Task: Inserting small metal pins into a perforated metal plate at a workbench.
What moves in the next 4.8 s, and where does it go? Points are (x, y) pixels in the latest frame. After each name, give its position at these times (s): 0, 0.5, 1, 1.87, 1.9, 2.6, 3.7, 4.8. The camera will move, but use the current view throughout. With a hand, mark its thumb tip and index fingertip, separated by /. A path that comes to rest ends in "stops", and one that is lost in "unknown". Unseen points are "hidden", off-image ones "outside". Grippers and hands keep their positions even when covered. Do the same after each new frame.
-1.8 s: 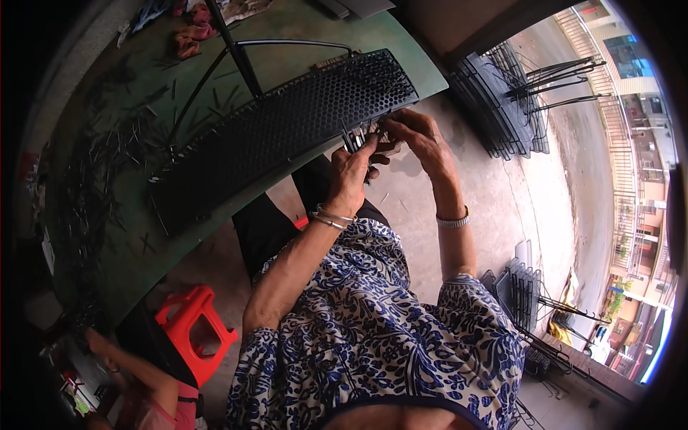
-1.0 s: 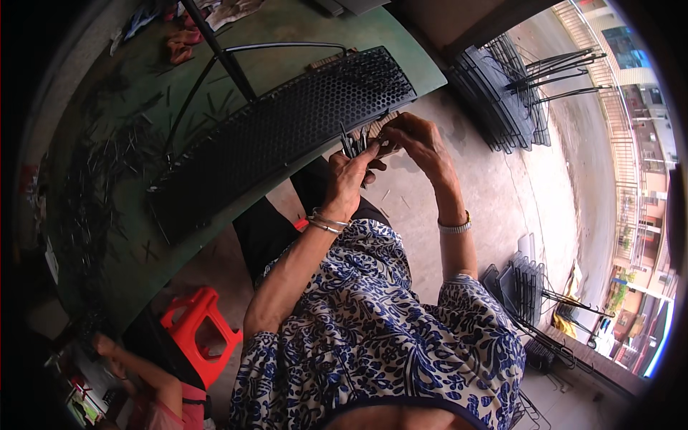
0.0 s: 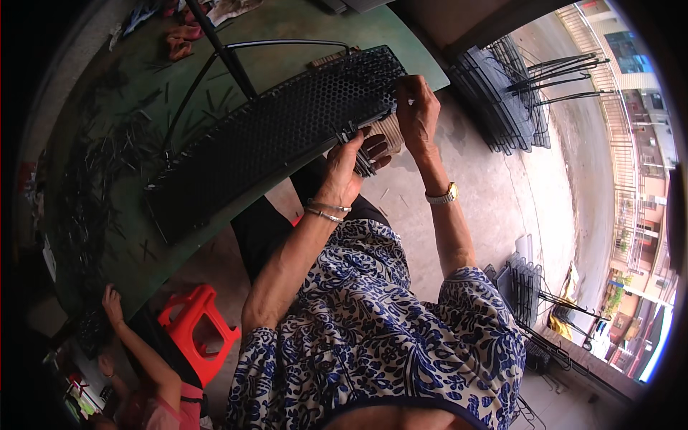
left hand: (363, 130)/(369, 126) (363, 133)/(370, 135) (366, 133)/(372, 137) (379, 138)/(383, 149) (380, 139)/(384, 150) (360, 134)/(364, 134) (373, 139)/(378, 141) (380, 146)/(384, 145)
right hand: (402, 84)/(404, 82) (391, 88)/(392, 84) (389, 90)/(388, 83) (382, 132)/(383, 131) (384, 133)/(383, 132) (412, 90)/(414, 87) (403, 91)/(402, 86) (398, 124)/(396, 123)

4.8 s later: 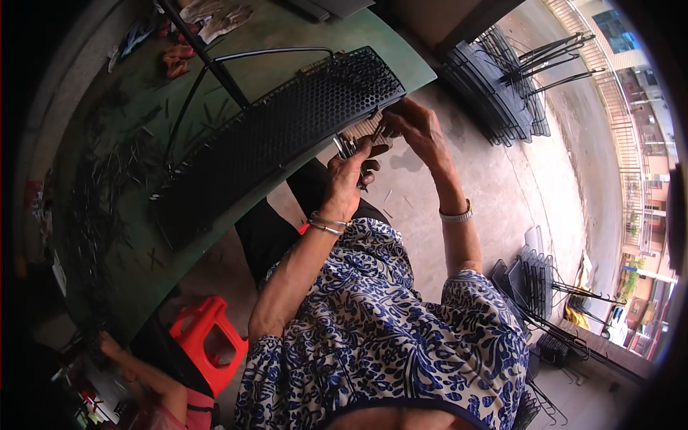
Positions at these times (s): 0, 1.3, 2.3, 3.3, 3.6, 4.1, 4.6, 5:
bunch of small dark metal pins: (347, 148) (351, 146) (357, 157) (337, 152) (332, 155) (329, 154) (330, 151) (331, 148)
left hand: (370, 141)/(374, 142) (368, 138)/(378, 142) (372, 150)/(382, 158) (354, 143)/(360, 147) (351, 144)/(358, 149) (345, 145)/(355, 144) stops
right hand: (385, 119)/(383, 119) (375, 93)/(373, 87) (399, 90)/(402, 90) (381, 89)/(379, 85) (384, 87)/(384, 82) (385, 86)/(388, 85) (385, 85)/(388, 83) (391, 92)/(386, 84)

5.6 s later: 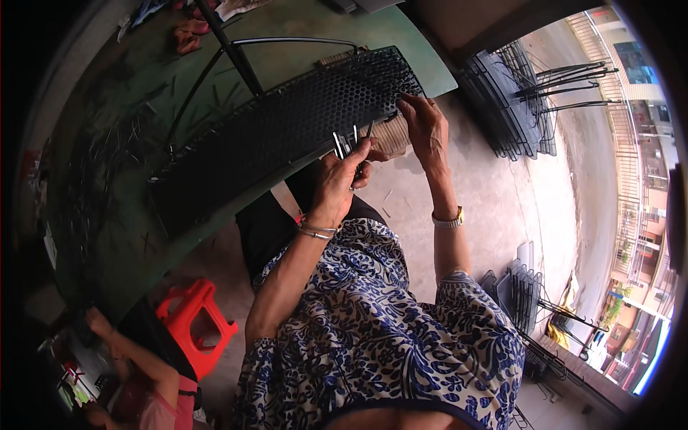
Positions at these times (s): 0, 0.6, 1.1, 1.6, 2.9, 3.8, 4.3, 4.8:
bunch of small dark metal pins: (346, 145) (349, 148) (320, 133) (322, 137) (325, 128) (322, 138) stops
left hand: (367, 141)/(373, 148) (370, 144)/(373, 153) (336, 121)/(350, 122) (346, 128)/(352, 139) (341, 128)/(346, 141) (337, 130)/(351, 139) stops
right hand: (401, 105)/(403, 98) (372, 137)/(375, 137) (356, 144)/(348, 126) (356, 120)/(356, 126) (362, 91)/(364, 91) (361, 57)/(369, 53) (358, 58)/(363, 53) (356, 61)/(360, 56)

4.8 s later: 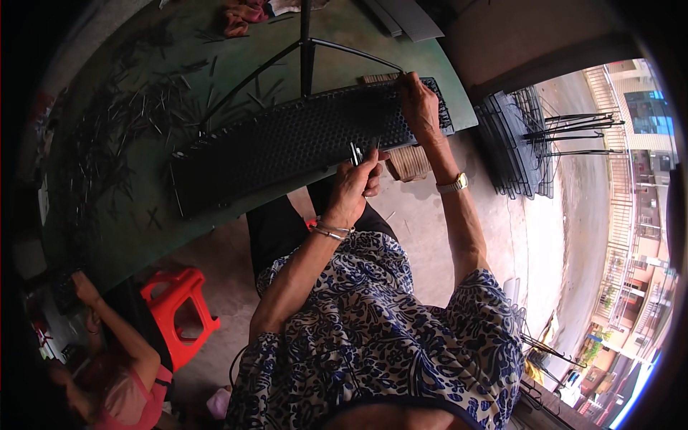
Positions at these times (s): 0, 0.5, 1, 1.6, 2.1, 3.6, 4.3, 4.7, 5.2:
left hand: (375, 149)/(386, 158) (376, 147)/(385, 155) (376, 147)/(383, 154) (380, 152)/(389, 156) (377, 149)/(385, 151) (370, 148)/(377, 150) stops
right hand: (400, 85)/(405, 82) (382, 136)/(377, 129) (403, 105)/(404, 104) (392, 85)/(395, 81) (388, 83)/(392, 79) (385, 117)/(385, 112) (405, 102)/(401, 101) (397, 84)/(397, 82) (386, 87)/(389, 83)

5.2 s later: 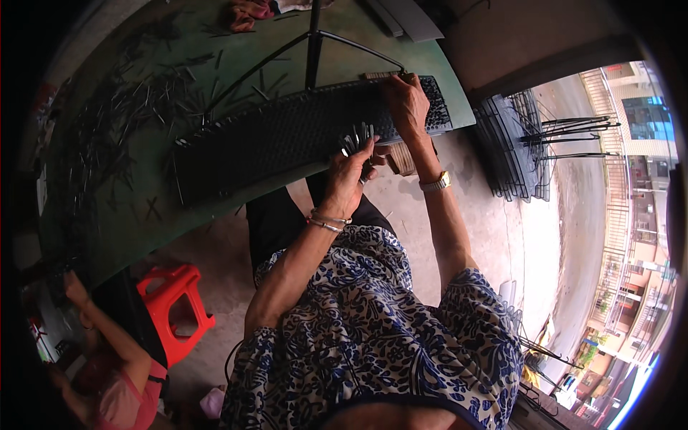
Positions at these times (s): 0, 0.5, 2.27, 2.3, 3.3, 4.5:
right hand: (386, 84)/(389, 80) (379, 133)/(375, 132) (394, 78)/(398, 79) (393, 78)/(397, 78) (378, 98)/(382, 98) (412, 85)/(412, 84)

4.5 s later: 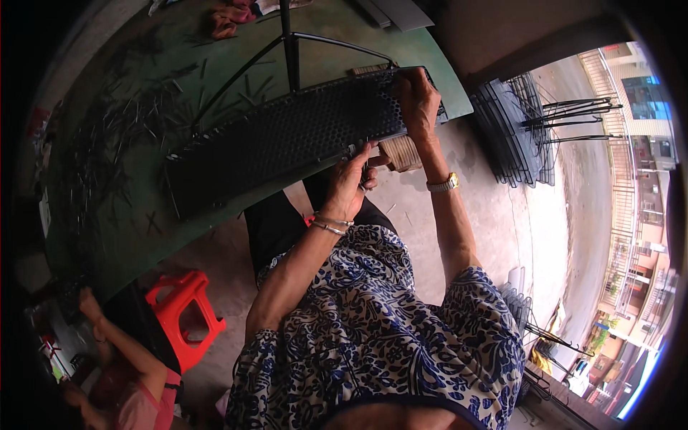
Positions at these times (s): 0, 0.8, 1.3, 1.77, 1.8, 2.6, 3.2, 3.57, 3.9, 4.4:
right hand: (402, 78)/(402, 77) (398, 76)/(401, 71) (391, 90)/(394, 86) (380, 143)/(375, 137) (381, 142)/(376, 137) (405, 92)/(403, 94) (402, 81)/(402, 80) (404, 87)/(402, 88) (392, 119)/(386, 120) (385, 124)/(379, 125)

